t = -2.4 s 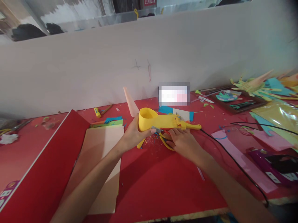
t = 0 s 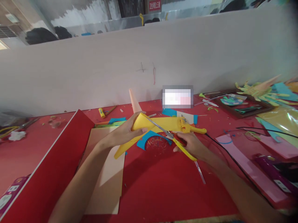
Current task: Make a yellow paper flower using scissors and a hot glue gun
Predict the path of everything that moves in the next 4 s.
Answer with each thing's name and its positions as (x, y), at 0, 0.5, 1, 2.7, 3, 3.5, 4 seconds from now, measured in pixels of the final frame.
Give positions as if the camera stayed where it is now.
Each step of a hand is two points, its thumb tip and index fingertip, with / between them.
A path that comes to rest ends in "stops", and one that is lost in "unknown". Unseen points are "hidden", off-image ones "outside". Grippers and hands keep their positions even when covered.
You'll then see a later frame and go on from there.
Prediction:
yellow paper cone: (136, 131) (140, 129) (142, 133) (144, 125) (144, 125) (144, 125) (144, 130)
yellow-handled scissors: (173, 138) (178, 133) (174, 137) (174, 135) stops
left hand: (149, 129)/(148, 118) (148, 137)/(145, 130) (149, 143)/(150, 137) (152, 132)/(148, 122) (153, 131)/(148, 123) (153, 132)/(149, 123) (155, 137)/(154, 128)
right hand: (170, 147)/(179, 145) (173, 140)/(178, 139) (172, 144)/(178, 142) (171, 143)/(175, 142) (170, 144)/(175, 143) unknown

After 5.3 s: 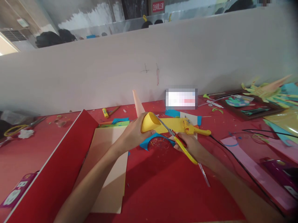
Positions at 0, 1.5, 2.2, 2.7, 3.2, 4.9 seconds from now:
left hand: (155, 130)/(151, 117) (155, 129)/(149, 120) (152, 126)/(146, 112) (152, 125)/(147, 113) (151, 125)/(146, 113) (154, 127)/(143, 106)

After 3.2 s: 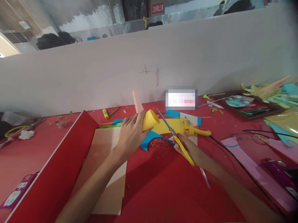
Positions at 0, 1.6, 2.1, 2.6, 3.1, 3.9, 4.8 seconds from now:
yellow paper cone: (148, 121) (145, 120) (144, 120) (145, 126) (138, 133) (146, 127) (167, 134)
yellow-handled scissors: (176, 138) hidden (177, 138) (174, 138) (173, 138) (169, 148) (169, 148)
left hand: (151, 126)/(146, 114) (154, 128)/(143, 107) (152, 127)/(144, 112) (156, 134)/(153, 119) (140, 150)/(152, 135) (139, 125)/(152, 122) (147, 128)/(159, 123)

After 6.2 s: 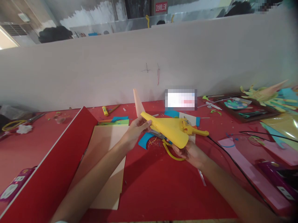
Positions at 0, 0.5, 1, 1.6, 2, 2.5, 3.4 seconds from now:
yellow paper cone: (169, 129) (169, 129) (169, 129) (169, 129) (134, 113) (125, 109) (125, 106)
left hand: (153, 121)/(152, 122) (153, 121)/(152, 122) (153, 120)/(151, 122) (148, 115)/(143, 118) (122, 102)/(120, 104) (119, 100)/(120, 94) (138, 125)/(132, 132)
right hand: (173, 139)/(171, 142) (173, 139)/(172, 143) (173, 139)/(173, 144) (174, 140)/(175, 142) (176, 133)/(174, 134) (175, 133)/(172, 137) (167, 149)/(162, 148)

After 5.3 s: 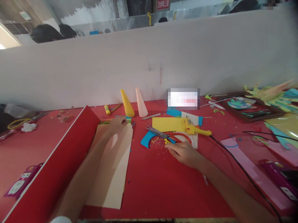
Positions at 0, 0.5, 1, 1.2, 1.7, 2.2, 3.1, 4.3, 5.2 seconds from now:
pale yellow paper sheet: hidden hidden hidden hidden (129, 129) (132, 148) (140, 152) (173, 121) (178, 121)
peach paper sheet: hidden (110, 164) (112, 157) (109, 161) (109, 161) (112, 168) (113, 173) (105, 164) (105, 164)
right hand: (170, 148)/(164, 148) (170, 149)/(164, 149) (169, 149)/(163, 149) (169, 150)/(163, 150) (160, 144)/(157, 147) (129, 127)/(127, 130) (148, 124)/(150, 128) (197, 112)/(199, 110) (204, 114)/(205, 114)

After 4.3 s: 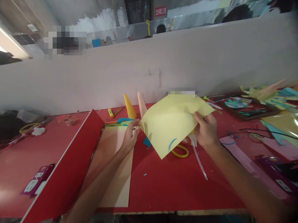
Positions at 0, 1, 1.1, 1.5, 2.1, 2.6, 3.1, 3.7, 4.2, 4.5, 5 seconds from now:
pale yellow paper sheet: (173, 121) (178, 121) (177, 122) (175, 130) (157, 136) (161, 141) (163, 142) (164, 142) (163, 143) (162, 145) (166, 157)
left hand: (138, 126)/(140, 121) (142, 129)/(145, 126) (142, 132)/(145, 128) (147, 136)/(147, 138) (139, 129)/(137, 126) (143, 131)/(143, 129) (144, 131)/(144, 130) (145, 131)/(144, 130) (144, 131)/(144, 131) (144, 132)/(144, 132) (148, 137)/(149, 137)
right hand: (194, 113)/(196, 111) (202, 115)/(203, 114) (201, 115)/(201, 115) (192, 119)/(195, 124) (182, 126)/(174, 125) (176, 129)/(176, 124) (177, 128)/(175, 127) (177, 128)/(176, 127) (177, 127)/(176, 129) (176, 131)/(174, 129) (174, 141)/(170, 136)

